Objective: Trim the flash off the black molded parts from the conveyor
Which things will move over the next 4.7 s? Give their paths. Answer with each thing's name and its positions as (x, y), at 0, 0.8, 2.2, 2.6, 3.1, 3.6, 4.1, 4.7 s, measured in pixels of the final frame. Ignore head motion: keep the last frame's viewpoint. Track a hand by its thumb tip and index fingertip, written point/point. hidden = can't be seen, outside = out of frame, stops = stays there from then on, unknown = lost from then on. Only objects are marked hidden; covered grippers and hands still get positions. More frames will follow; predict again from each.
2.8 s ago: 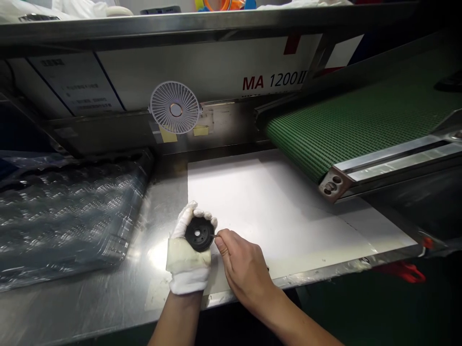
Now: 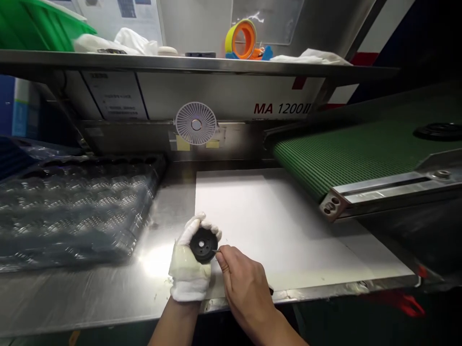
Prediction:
thin black trimming knife: (237, 265) (234, 268) (232, 272) (232, 272) (234, 273) (238, 271) (237, 272) (247, 264)
left hand: (200, 220)/(201, 217) (199, 220)/(198, 216) (195, 225)/(195, 215) (198, 223)/(198, 219) (201, 223)/(201, 218) (203, 227)/(206, 219) (200, 230)/(205, 218) (196, 228)/(197, 221)
right hand: (221, 253)/(221, 266) (220, 255)/(218, 269) (217, 259)/(215, 271) (218, 259)/(215, 271) (220, 257)/(217, 269) (223, 259)/(220, 269) (222, 259)/(219, 270) (230, 256)/(236, 265)

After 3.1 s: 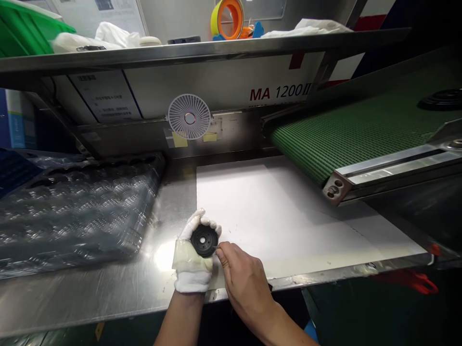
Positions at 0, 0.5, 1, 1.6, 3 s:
thin black trimming knife: (237, 263) (240, 260) (240, 262) (249, 254) (257, 256)
left hand: (200, 217)/(201, 212) (203, 221)/(205, 212) (200, 223)/(205, 211) (196, 222)/(197, 215) (197, 227)/(201, 218)
right hand: (222, 249)/(221, 260) (225, 250)/(223, 260) (224, 250)/(223, 261) (232, 247)/(238, 255) (253, 256)/(244, 247)

